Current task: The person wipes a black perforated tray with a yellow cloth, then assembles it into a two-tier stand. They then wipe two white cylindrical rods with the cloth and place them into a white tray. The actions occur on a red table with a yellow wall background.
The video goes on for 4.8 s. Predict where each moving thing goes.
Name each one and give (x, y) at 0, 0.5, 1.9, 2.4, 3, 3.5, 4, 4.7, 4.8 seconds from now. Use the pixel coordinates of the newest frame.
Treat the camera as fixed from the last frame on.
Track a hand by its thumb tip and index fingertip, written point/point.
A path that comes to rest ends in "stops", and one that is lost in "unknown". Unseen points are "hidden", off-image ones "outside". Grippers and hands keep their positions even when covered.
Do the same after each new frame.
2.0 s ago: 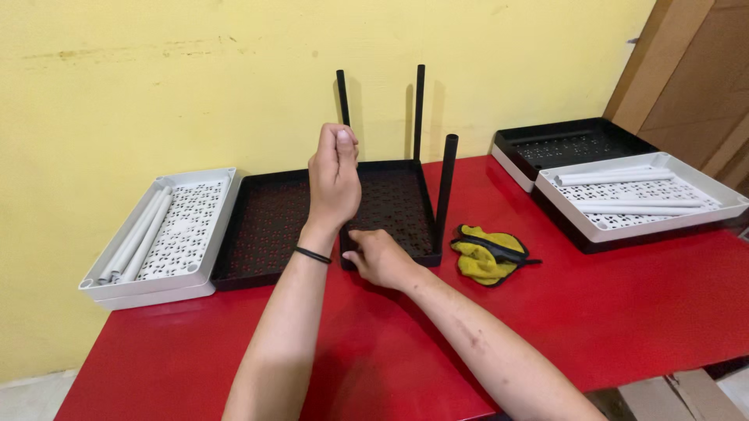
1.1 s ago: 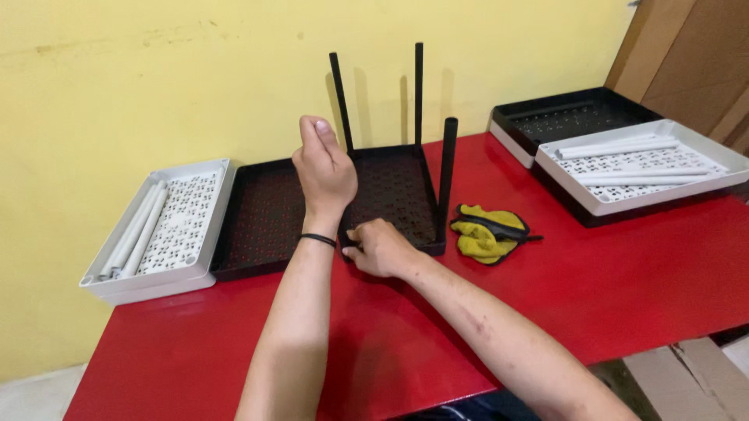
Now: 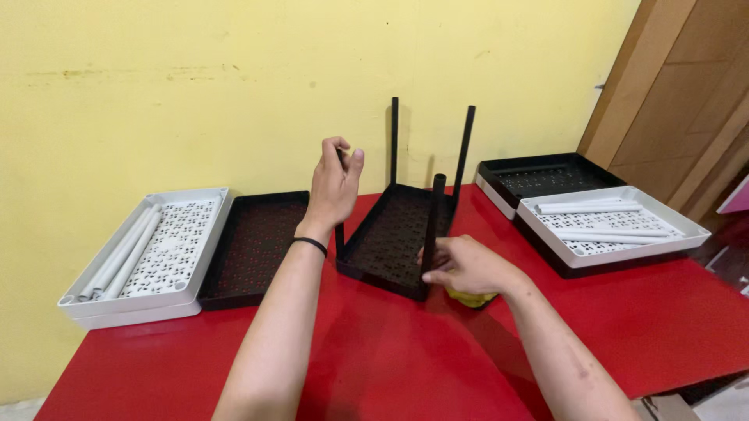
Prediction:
black tray with four upright rods: (396, 237) (423, 215) (443, 200) stops
black perforated tray: (258, 248) (258, 248) (272, 225) (274, 230) (328, 248) (374, 298) (369, 307) (396, 314) (401, 322)
yellow cloth with dark trim: (470, 296) (470, 296) (470, 296) (470, 296) (470, 296) (470, 296) (496, 275) (369, 238) (365, 241)
left hand: (362, 149)/(346, 147) (402, 171)/(391, 152) (278, 244)/(267, 233) (272, 259)/(251, 237) (291, 262)/(279, 254) (321, 285)/(304, 274) (310, 271)/(306, 259) (330, 256)/(332, 237) (338, 260)/(339, 244)
right hand: (430, 277)/(422, 260) (386, 238)/(398, 231) (343, 250)/(355, 235) (315, 246)/(319, 215) (370, 255)/(366, 223) (419, 289)/(408, 256) (453, 268)/(452, 268) (351, 228)/(340, 205) (356, 232)/(349, 220)

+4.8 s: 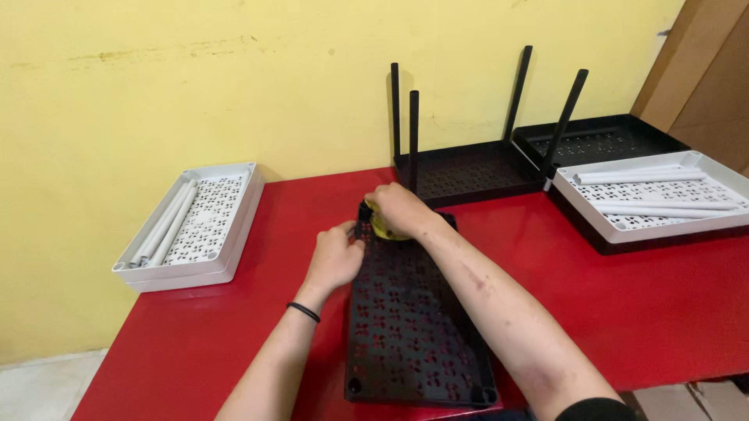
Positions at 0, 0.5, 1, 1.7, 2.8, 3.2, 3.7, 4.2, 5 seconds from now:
black perforated tray: (412, 299) (412, 320) (413, 320) (408, 317) (398, 314) (395, 306) (380, 307) (385, 302) (385, 300)
yellow cloth with dark trim: (384, 222) (381, 251) (384, 248) (413, 235) (405, 245) (362, 225) (351, 224) (386, 215) (355, 219)
left hand: (359, 240)/(360, 225) (358, 247)/(359, 235) (360, 245)/(364, 232) (362, 249)/(358, 240) (350, 252)/(344, 231) (344, 246)/(338, 231) (329, 248)/(324, 230) stops
right hand: (378, 214)/(371, 202) (376, 243)/(362, 213) (377, 236)/(377, 234) (382, 242)/(378, 232) (411, 242)/(403, 221) (363, 250)/(352, 225) (351, 240)/(343, 224) (375, 232)/(378, 224) (351, 239)/(345, 222)

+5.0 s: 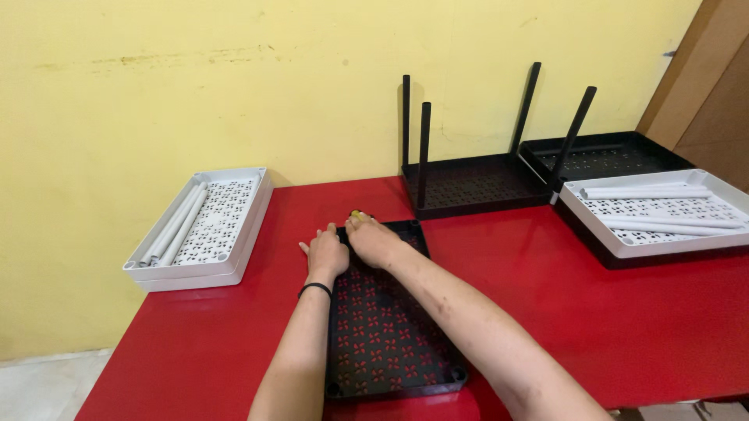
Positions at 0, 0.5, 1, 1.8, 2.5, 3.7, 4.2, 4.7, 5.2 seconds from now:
black perforated tray: (387, 302) (385, 305) (386, 297) (396, 301) (405, 294) (402, 291) (398, 296) (398, 294) (395, 289)
yellow cloth with dark trim: (359, 220) (400, 236) (419, 246) (415, 251) (413, 251) (434, 268) (455, 300) (437, 281) (455, 252)
left hand: (336, 244)/(335, 231) (337, 249)/(328, 225) (393, 263)/(383, 228) (392, 280)/(369, 221) (395, 271)/(361, 224) (394, 267)/(359, 217) (392, 271)/(356, 222) (393, 271)/(356, 222) (392, 272)/(348, 221)
right hand: (356, 239)/(350, 223) (406, 233)/(402, 227) (417, 246)/(414, 218) (413, 237)/(404, 202) (409, 239)/(400, 209) (414, 238)/(408, 214) (433, 266)/(425, 241) (423, 253)/(416, 228) (413, 247)/(408, 223)

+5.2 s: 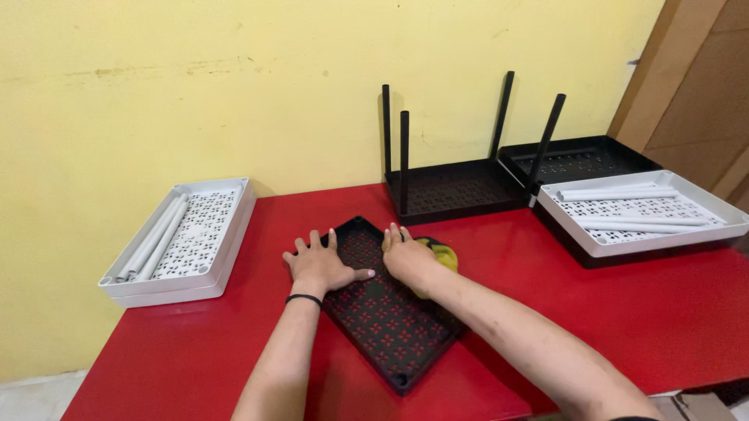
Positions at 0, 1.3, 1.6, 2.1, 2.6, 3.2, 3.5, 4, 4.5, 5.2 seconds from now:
black perforated tray: (377, 296) (405, 279) stops
yellow cloth with dark trim: (437, 257) (455, 243) (421, 260) (453, 255) (415, 257) (451, 257) (421, 252) (447, 258) stops
left hand: (373, 279)/(329, 230) (325, 258)/(327, 236) (334, 254)/(330, 245) (330, 251)/(329, 244) (352, 258)/(341, 240) (351, 264)/(341, 240) (341, 270)/(341, 240) (348, 263)/(341, 242) (351, 262)/(341, 246) (356, 265)/(341, 249)
right hand: (395, 253)/(389, 230) (430, 266)/(419, 250) (376, 272)/(380, 260) (417, 258)/(427, 265) (395, 275)/(377, 259) (404, 261)/(413, 266) (402, 266)/(392, 255) (442, 239)/(461, 204) (463, 236)/(465, 233) (461, 233)/(468, 227)

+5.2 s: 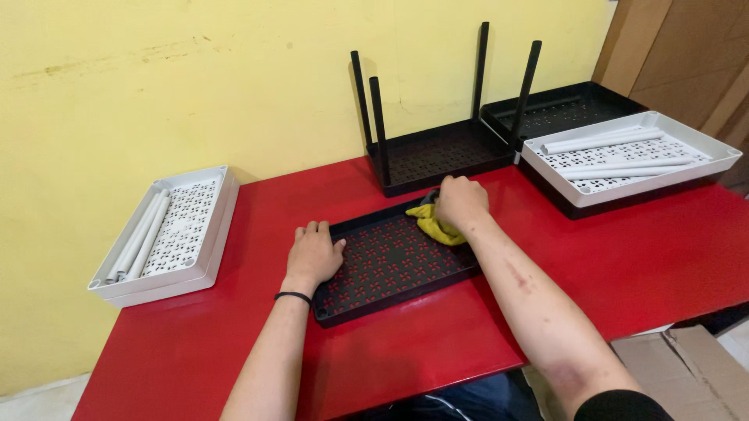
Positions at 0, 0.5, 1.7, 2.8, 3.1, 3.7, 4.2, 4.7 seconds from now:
black perforated tray: (398, 254) (398, 256) (399, 261) (417, 265) (436, 248) (447, 251) stops
yellow cloth with dark trim: (435, 221) (438, 220) (442, 235) (396, 257) (410, 236) (379, 268) (371, 256) (379, 263)
left hand: (341, 244)/(324, 229) (343, 243)/(324, 230) (348, 250)/(343, 217) (355, 243)/(349, 245) (338, 242)/(330, 239) (351, 240)/(351, 229) (350, 239)/(349, 224) (351, 236)/(352, 217)
right hand: (444, 198)/(451, 191) (451, 200)/(453, 195) (454, 200)/(451, 175) (374, 279)/(358, 273) (396, 249)/(391, 240) (386, 280)/(366, 273) (374, 270)/(363, 267) (372, 266)/(359, 261)

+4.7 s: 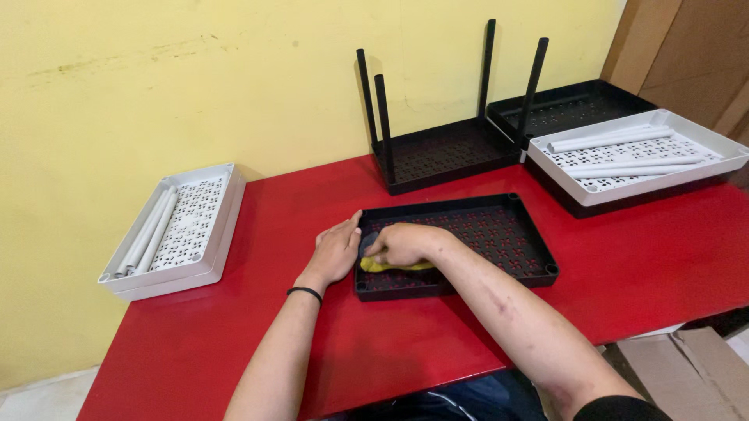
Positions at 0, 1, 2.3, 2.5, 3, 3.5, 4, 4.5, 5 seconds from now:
black perforated tray: (452, 246) (450, 248) (439, 247) (439, 249) (441, 249) (440, 250) (426, 264) (406, 294) (406, 283)
yellow cloth with dark trim: (384, 257) (371, 274) (397, 237) (411, 233) (501, 233) (407, 240) (470, 250) (373, 267) (364, 232)
left hand: (357, 231)/(358, 212) (356, 228)/(359, 211) (351, 222)/(349, 214) (348, 223)/(351, 215) (349, 224)/(352, 215) (349, 226)/(352, 217) (349, 244)/(342, 242) (355, 222)/(351, 204) (342, 221)/(341, 209)
right hand: (377, 261)/(365, 255) (386, 287)/(375, 287) (374, 253)/(358, 245) (408, 236)/(404, 234) (451, 220)/(451, 214) (403, 247)/(404, 243) (427, 241)/(426, 237) (373, 279)/(357, 274) (362, 242)/(358, 229)

